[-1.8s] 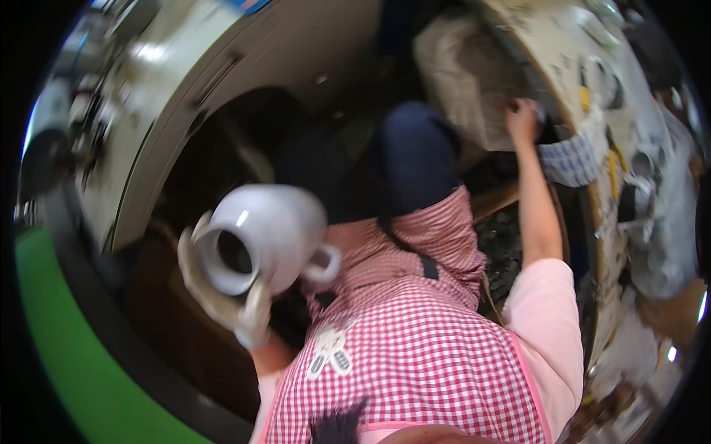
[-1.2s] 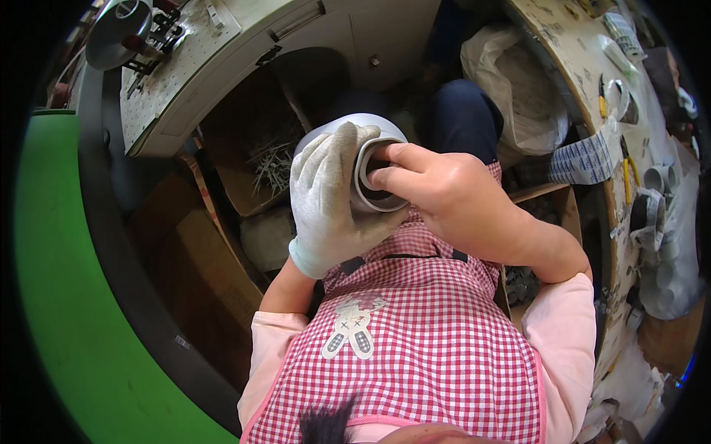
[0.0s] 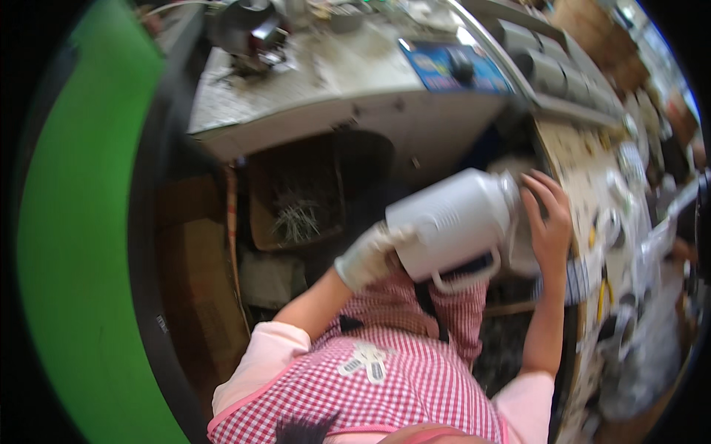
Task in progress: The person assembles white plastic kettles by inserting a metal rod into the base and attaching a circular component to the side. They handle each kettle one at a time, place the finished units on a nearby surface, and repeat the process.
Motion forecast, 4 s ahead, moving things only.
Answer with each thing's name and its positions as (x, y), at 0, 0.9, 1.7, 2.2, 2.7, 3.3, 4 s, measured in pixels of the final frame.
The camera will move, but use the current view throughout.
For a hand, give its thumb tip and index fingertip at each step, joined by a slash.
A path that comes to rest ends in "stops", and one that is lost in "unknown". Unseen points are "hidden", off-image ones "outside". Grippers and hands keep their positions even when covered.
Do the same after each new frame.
white plastic kettle shell: (453, 222) (436, 253) (452, 255) (456, 253) (450, 261) (400, 221) (424, 225)
white plastic kettle shell: (247, 27) outside hidden hidden hidden hidden hidden
left hand: (409, 228)/(425, 222) (393, 276)/(416, 256) (407, 266)/(421, 264) (412, 260)/(423, 265) (400, 269)/(414, 271) (344, 252)/(362, 241) (382, 247)/(396, 236)
right hand: (531, 192)/(532, 180) outside (540, 39)/(533, 39) (525, 50)/(527, 54) (526, 88)/(527, 83) (495, 329)/(503, 326) (515, 321)/(515, 317)

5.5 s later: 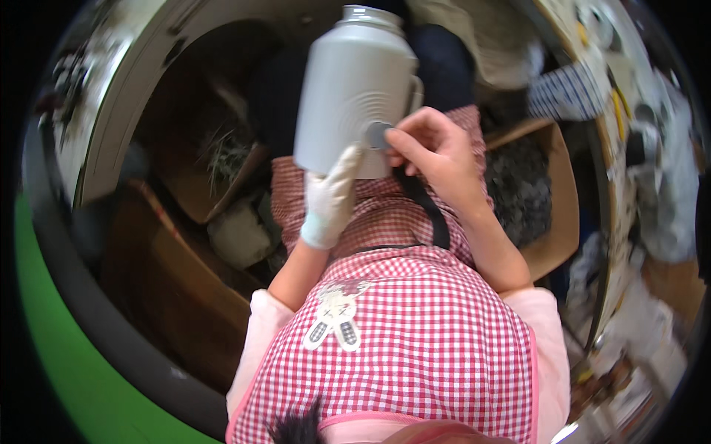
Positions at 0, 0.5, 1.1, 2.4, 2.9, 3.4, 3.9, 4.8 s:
white plastic kettle shell: (355, 94) (329, 89) (324, 91) (327, 91) (332, 92) (341, 90) (338, 88) (331, 80)
small gray disc: hidden hidden hidden hidden (519, 179) (363, 127) (362, 131) (332, 111)
left hand: (353, 160)/(348, 134) (277, 135)/(289, 112) (274, 141)/(283, 118) (277, 148)/(288, 124) (285, 147)/(297, 123) (338, 146)/(341, 120) (353, 139)/(340, 115) (320, 146)/(321, 109)
right hand: (393, 133)/(397, 133) (527, 198)/(530, 197) (513, 183)/(507, 184) (524, 184)/(527, 177) (521, 183)/(520, 174) (383, 125)/(377, 111) (370, 127)/(375, 133) (340, 112)/(379, 81)

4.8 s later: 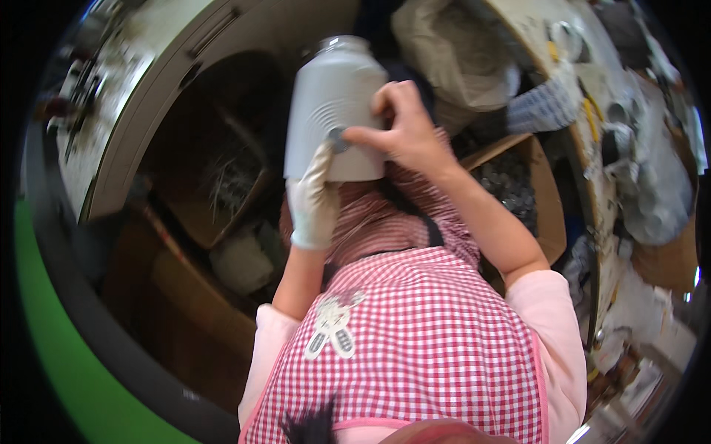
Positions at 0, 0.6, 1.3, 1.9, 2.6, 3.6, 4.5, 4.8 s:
white plastic kettle shell: (337, 111) (329, 104) (310, 117) (318, 118) (322, 113) (331, 81) (43, 177) hidden
small gray disc: (338, 139) (307, 127) (320, 123) (334, 119) (335, 123) (314, 119) (46, 170) hidden
yellow-handled knife: (552, 47) hidden hidden (476, 171) (470, 174) hidden hidden (547, 43)
left hand: (326, 171)/(329, 137) (311, 129)/(304, 110) (304, 145)/(315, 126) (327, 140)/(332, 129) (329, 142)/(331, 131) (308, 124)/(306, 109) (73, 222)/(54, 228) unknown
right hand: (345, 139)/(377, 111) (537, 26)/(542, 24) (370, 142)/(335, 121) (393, 152)/(342, 121) (376, 155)/(354, 130) (413, 23)/(410, 21) (517, 21)/(535, 23) (428, 44)/(426, 28)

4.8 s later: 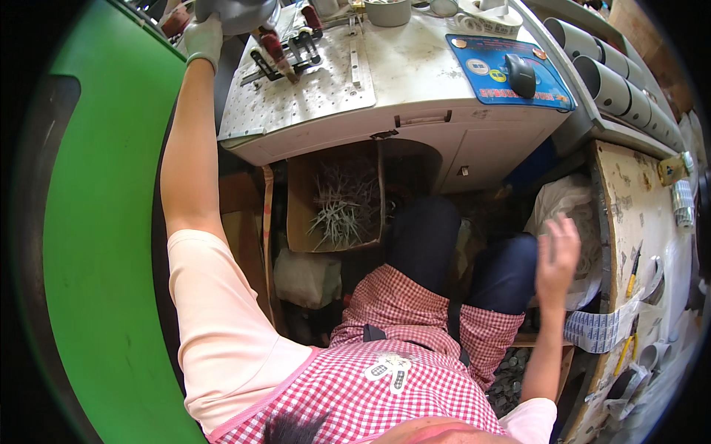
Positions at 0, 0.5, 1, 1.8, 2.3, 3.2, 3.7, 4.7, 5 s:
white plastic kettle shell: (239, 13) (257, 27) hidden hidden hidden hidden hidden (256, 27) (256, 27)
white plastic kettle shell: hidden hidden hidden hidden hidden hidden (378, 288) (361, 277) (371, 284)
yellow-handled knife: (633, 274) (633, 274) (633, 274) hidden hidden hidden hidden hidden (601, 252)
thin white plastic rod: hidden hidden hidden hidden hidden hidden (457, 241) (286, 232) (312, 290)
left hand: (214, 17)/(211, 16) (232, 33)/(234, 36) (247, 142)/(236, 130) (224, 294)/(212, 296) (179, 228)/(165, 230) (162, 239)/(166, 231) (326, 294)/(323, 276) (295, 243)/(298, 227) (355, 305)/(349, 278)
right hand: (550, 240)/(557, 225) (514, 241)/(519, 233) (520, 241)/(523, 235) (543, 239)/(545, 228) (570, 270)/(576, 263) (551, 245)/(554, 234) (432, 329)/(449, 233) (631, 253)/(632, 260) (620, 238)/(610, 230)

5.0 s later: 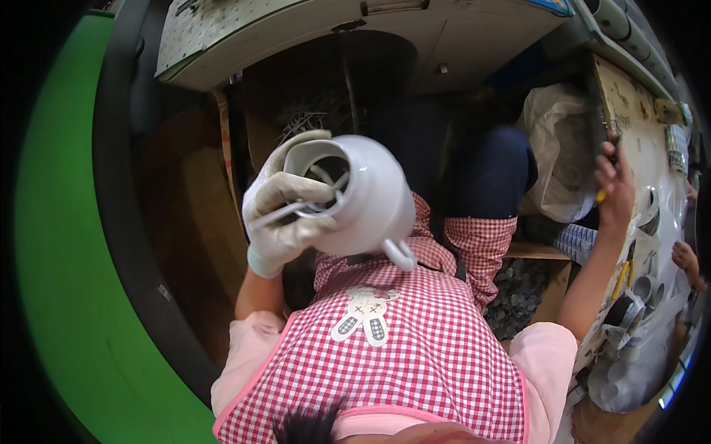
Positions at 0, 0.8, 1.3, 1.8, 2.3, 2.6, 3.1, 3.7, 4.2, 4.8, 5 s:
white plastic kettle shell: (353, 194) (374, 209) (344, 181) (338, 185) (258, 116) (311, 135) (356, 140) (380, 158) (392, 185) (396, 183) (401, 187)
yellow-handled knife: (608, 166) (401, 200) (403, 217) (421, 253) (638, 165) (636, 175) (633, 187) stops
thin white plastic rod: (280, 214) (353, 228) (370, 241) (375, 250) hidden hidden hidden hidden hidden hidden hidden
translucent sealing ring: hidden hidden hidden hidden hidden hidden hidden (544, 170) (394, 207) (396, 201) (406, 209)
left hand: (337, 223)/(325, 191) (368, 248)/(369, 214) (389, 237)/(377, 219) (381, 240)/(370, 222) (273, 125)/(224, 103) (250, 114)/(238, 91) (320, 121)/(271, 76) (396, 206)/(335, 89) (416, 245)/(404, 161) (418, 242)/(411, 159) (421, 248)/(423, 166)
right hand: (623, 156)/(612, 146) (429, 207)/(435, 198) (416, 217)/(435, 240) (391, 230)/(396, 256) (627, 166)/(628, 167) (634, 175)/(640, 173) (548, 176)/(552, 180) (532, 170)/(537, 166) (412, 243)/(400, 221) (410, 218)/(403, 210) (424, 243)/(419, 228)

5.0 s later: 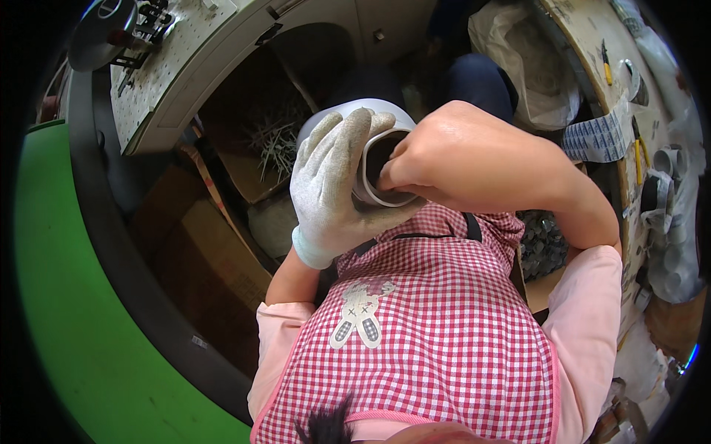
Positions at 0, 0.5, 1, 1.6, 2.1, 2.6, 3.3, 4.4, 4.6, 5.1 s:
white plastic kettle shell: (361, 144) (419, 105) (442, 109) (447, 140) (457, 128) (459, 130) (460, 126) (401, 113) (395, 114) (401, 114)
left hand: (414, 199)/(367, 112) (291, 124)/(333, 137) (409, 155)/(424, 123) (395, 175)/(421, 151) (407, 159)/(428, 151) (408, 165)/(426, 159) (415, 155)/(435, 154) (355, 159)/(372, 141) (354, 157)/(365, 138) (359, 146)/(371, 128)
right hand: (413, 192)/(403, 180) (513, 60)/(496, 70) outside unknown

